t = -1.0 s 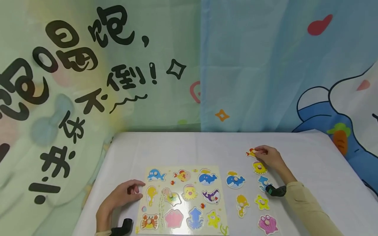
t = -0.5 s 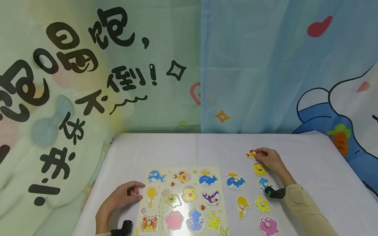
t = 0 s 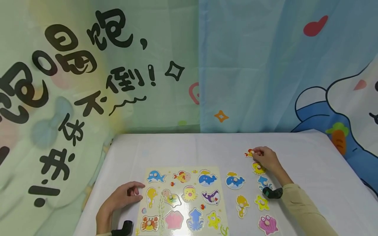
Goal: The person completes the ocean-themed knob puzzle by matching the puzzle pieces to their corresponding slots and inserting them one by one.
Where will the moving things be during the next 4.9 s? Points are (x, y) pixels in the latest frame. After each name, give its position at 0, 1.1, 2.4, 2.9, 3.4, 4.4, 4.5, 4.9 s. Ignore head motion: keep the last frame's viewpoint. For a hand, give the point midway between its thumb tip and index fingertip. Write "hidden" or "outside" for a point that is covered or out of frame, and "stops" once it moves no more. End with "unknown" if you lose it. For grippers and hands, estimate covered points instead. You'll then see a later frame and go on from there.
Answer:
red and yellow fish puzzle piece: (252, 153) (183, 175) stops
right hand: (258, 151) (196, 172) (190, 175) (191, 176) (205, 188) (262, 169) (263, 168) (264, 165)

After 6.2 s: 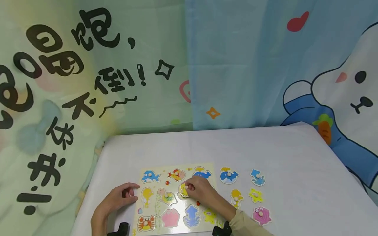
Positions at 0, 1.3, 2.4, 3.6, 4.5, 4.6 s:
right hand: (196, 185) (193, 189) (194, 190) (197, 191) (256, 170) (259, 172)

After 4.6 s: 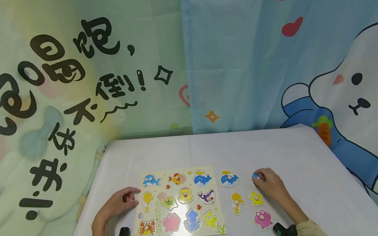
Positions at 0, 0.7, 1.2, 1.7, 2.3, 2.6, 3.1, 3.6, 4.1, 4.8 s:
blue squid puzzle piece: (257, 178) (257, 179) (257, 179) (251, 179) (194, 215) (192, 218) stops
right hand: (259, 174) (263, 177) (263, 177) (255, 175) (202, 210) (199, 214) (200, 216) (198, 216) (198, 219) (200, 219)

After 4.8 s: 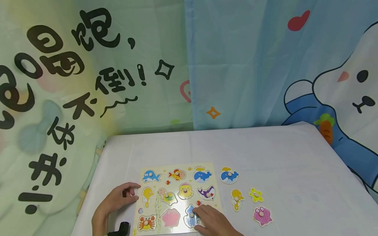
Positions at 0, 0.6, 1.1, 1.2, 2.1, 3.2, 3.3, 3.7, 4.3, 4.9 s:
blue whale puzzle piece: (229, 176) (229, 176) (229, 176) (228, 176) (215, 173) (202, 175) stops
right hand: (200, 215) (210, 209) (236, 174) (236, 173) (222, 170) (209, 174) (209, 173) (210, 172) (242, 184) (259, 192)

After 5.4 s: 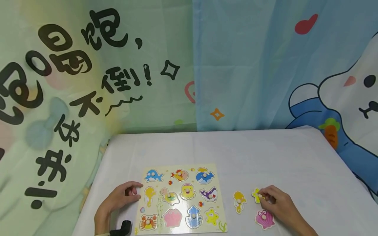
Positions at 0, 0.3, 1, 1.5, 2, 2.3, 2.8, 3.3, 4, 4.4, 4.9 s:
yellow starfish puzzle piece: (258, 196) (241, 199) (211, 216) stops
right hand: (263, 194) (247, 198) (218, 214) (219, 215) (218, 215) (217, 214) (217, 214) (224, 211) (264, 214) (267, 214) (264, 213)

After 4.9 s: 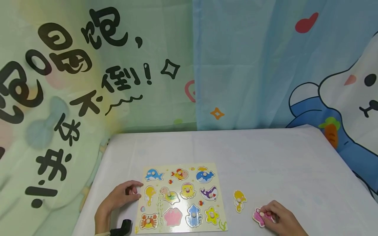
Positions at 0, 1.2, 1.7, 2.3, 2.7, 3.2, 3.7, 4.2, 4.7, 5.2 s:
pink shell puzzle piece: (262, 217) (176, 216) (172, 217) stops
yellow seahorse puzzle piece: (240, 200) (240, 200) (240, 200) (240, 200) (240, 200) (240, 200) (239, 200) (239, 200) (238, 199) (201, 193)
right hand: (264, 212) (183, 211) (181, 211) (181, 211) (186, 218) (210, 213) (245, 198) (244, 198) (244, 197) (209, 193)

